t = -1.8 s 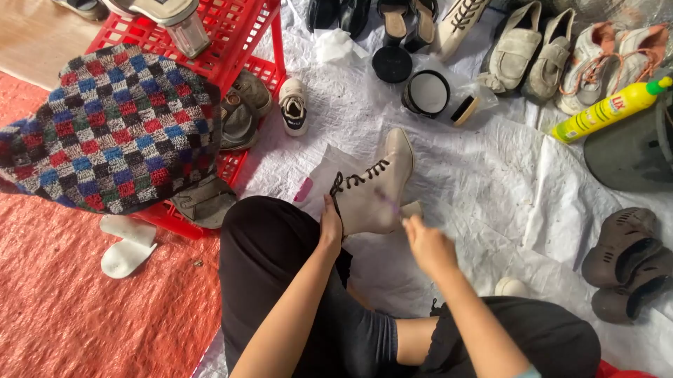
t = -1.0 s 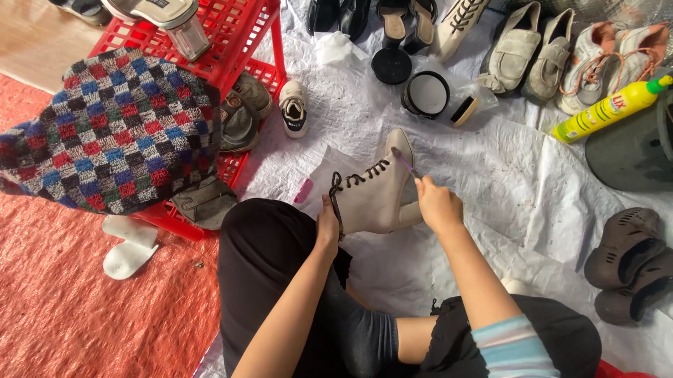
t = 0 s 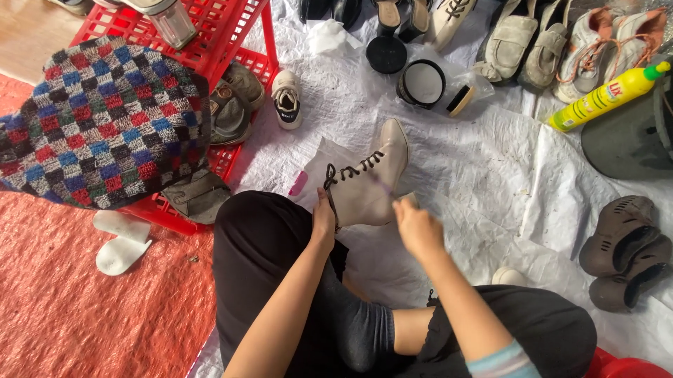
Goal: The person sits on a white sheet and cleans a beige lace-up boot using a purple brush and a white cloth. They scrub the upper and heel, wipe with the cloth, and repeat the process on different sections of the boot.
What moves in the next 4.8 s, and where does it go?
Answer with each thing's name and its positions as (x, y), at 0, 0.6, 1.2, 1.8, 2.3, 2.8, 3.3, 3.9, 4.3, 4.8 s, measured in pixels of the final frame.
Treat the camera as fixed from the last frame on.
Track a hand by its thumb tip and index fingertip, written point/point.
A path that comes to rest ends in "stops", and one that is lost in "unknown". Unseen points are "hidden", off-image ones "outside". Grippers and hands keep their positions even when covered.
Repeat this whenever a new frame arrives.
purple toothbrush: (384, 187) (413, 152) (410, 175) (393, 221) (399, 219) (389, 226) (396, 230) (400, 234) (399, 233) (387, 242)
left hand: (320, 184)/(327, 195) (323, 180)/(327, 193) (331, 174)/(333, 189) (337, 179)/(336, 193) (334, 180)/(334, 190) (334, 181)/(348, 202) (332, 178)/(340, 194) (331, 178)/(340, 193) (330, 179)/(341, 195) (330, 184)/(343, 203)
right hand: (394, 205)/(404, 215) (418, 164)/(424, 178) (414, 189)/(422, 202) (398, 238)/(403, 247) (404, 239)/(410, 250) (395, 247)/(402, 256) (405, 247)/(409, 251) (413, 253)/(415, 264) (414, 254)/(415, 260) (406, 259)/(407, 271)

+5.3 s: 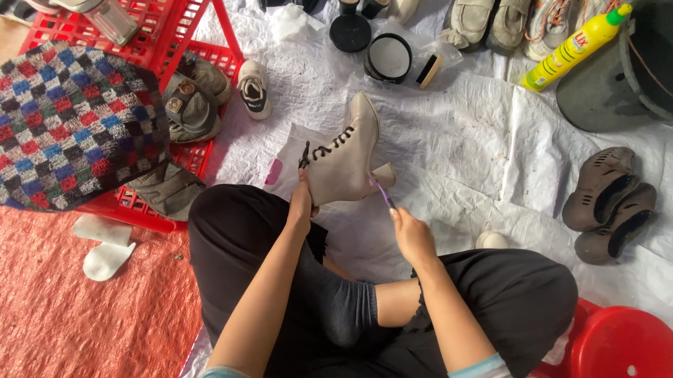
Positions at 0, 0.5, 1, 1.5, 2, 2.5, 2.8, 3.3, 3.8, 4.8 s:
purple toothbrush: (383, 194) (380, 193) (386, 193) (394, 194) (395, 193) (395, 194) (396, 193) (426, 151) (417, 100) (421, 110)
right hand: (391, 211)/(395, 224) (393, 210)/(396, 225) (392, 211)/(392, 224) (397, 211)/(397, 224) (401, 211)/(401, 223) (400, 212)/(398, 228) (400, 212)/(398, 227) (425, 173)/(427, 180) (424, 113)/(421, 123) (459, 51)/(467, 52)

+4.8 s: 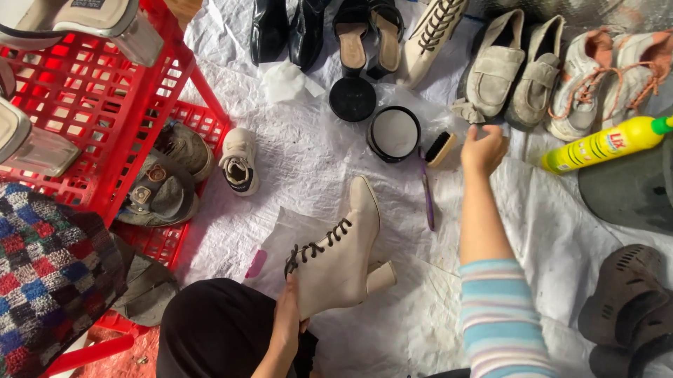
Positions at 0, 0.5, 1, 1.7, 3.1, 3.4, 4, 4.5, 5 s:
beige lace-up heeled boot: (339, 257) (342, 256) (350, 258) (348, 266) (345, 268) (347, 266) (345, 265) (342, 268) (340, 282)
white wiping cloth: (468, 111) (471, 138) (433, 298) (379, 314) (370, 311) (385, 290) (376, 294) (390, 306) (389, 337)
left hand: (288, 273)/(309, 297) (297, 274)/(315, 289) (309, 269)/(321, 286) (304, 278)/(301, 270) (301, 284)/(291, 276) (301, 282)/(292, 272) (302, 281)/(290, 275) (303, 284)/(287, 277) (372, 330)/(369, 332)
right hand: (475, 127)/(484, 128) (492, 144)/(496, 146) (472, 301)/(467, 300) (398, 300)/(401, 296) (363, 312)/(373, 304) (381, 286)/(391, 274) (372, 290)/(374, 283) (395, 297)/(401, 295) (414, 336)/(419, 334)

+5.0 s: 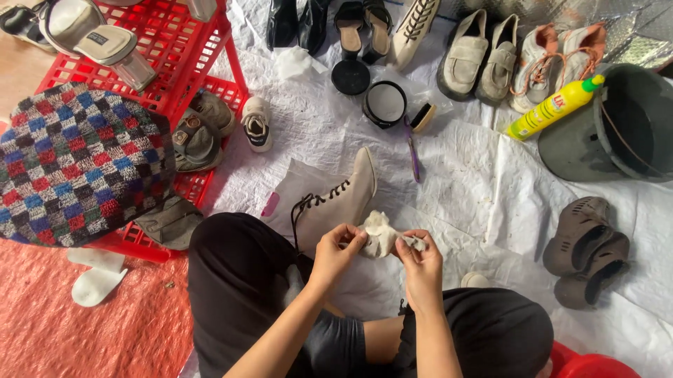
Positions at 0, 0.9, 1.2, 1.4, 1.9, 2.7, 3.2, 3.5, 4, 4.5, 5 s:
white wiping cloth: (380, 234) (385, 252) (379, 260) (386, 257) (385, 250) (381, 263) (375, 252) (372, 251) (368, 255) (374, 267) (368, 269)
left hand: (367, 234)/(364, 239) (361, 255)/(355, 250) (366, 249)/(357, 235) (354, 244)/(342, 224) (375, 257)/(374, 253) (369, 238)/(377, 264) (374, 253)/(373, 249) (377, 258)/(374, 249) (372, 261)/(371, 254) (368, 267)/(371, 259) (366, 259)/(366, 255)
right hand: (400, 239)/(404, 238) (385, 251)/(377, 249) (383, 259)/(375, 256) (392, 264)/(385, 262) (378, 265)/(381, 255) (376, 269)/(376, 261) (373, 275)/(372, 273) (372, 266)/(379, 263) (378, 263)/(399, 233) (380, 266)/(376, 257) (388, 268)/(370, 271)

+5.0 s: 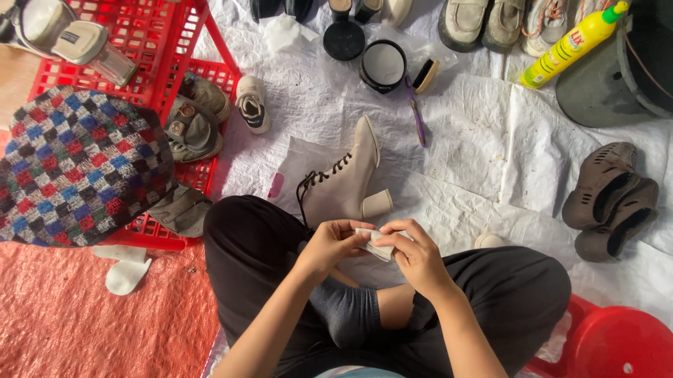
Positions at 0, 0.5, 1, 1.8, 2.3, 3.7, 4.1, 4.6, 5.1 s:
beige lace-up heeled boot: (344, 183) (344, 183) (344, 183) (359, 191) (348, 188) stops
white wiping cloth: (376, 243) (379, 234) (405, 238) (395, 216) (362, 196) (383, 167) (372, 196) (366, 204) (348, 216)
left hand: (373, 234)/(374, 229) (377, 241)/(373, 225) (324, 205)/(315, 206) (328, 202)/(330, 204) (313, 196)/(315, 190) (314, 197)/(316, 194) (310, 197)/(312, 192) stops
right hand: (397, 240)/(378, 245) (382, 235)/(386, 232) (399, 234)/(405, 232) (387, 218)/(399, 211) (357, 199)/(362, 191) (382, 172)/(384, 165) (373, 196)/(372, 191) (369, 208)/(366, 204) (348, 220)/(344, 216)

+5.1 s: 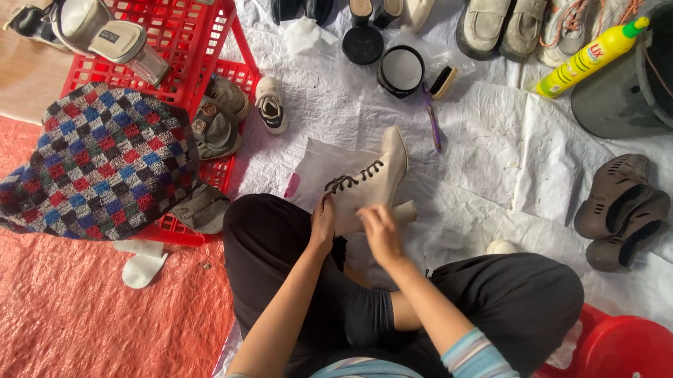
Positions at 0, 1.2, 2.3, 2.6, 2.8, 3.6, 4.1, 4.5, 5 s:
beige lace-up heeled boot: (368, 189) (378, 185) (368, 191) (377, 177) (368, 194) stops
white wiping cloth: (363, 215) (344, 185) (373, 215) (354, 187) (343, 222) (363, 219) (340, 202) (379, 200) (364, 218)
right hand: (363, 219)/(358, 215) (345, 194)/(341, 188) (374, 214)/(373, 209) (355, 190)/(351, 183) (355, 231)/(343, 217) (364, 223)/(361, 214) (347, 212)/(337, 201) (381, 204)/(376, 196) (367, 223)/(361, 213)

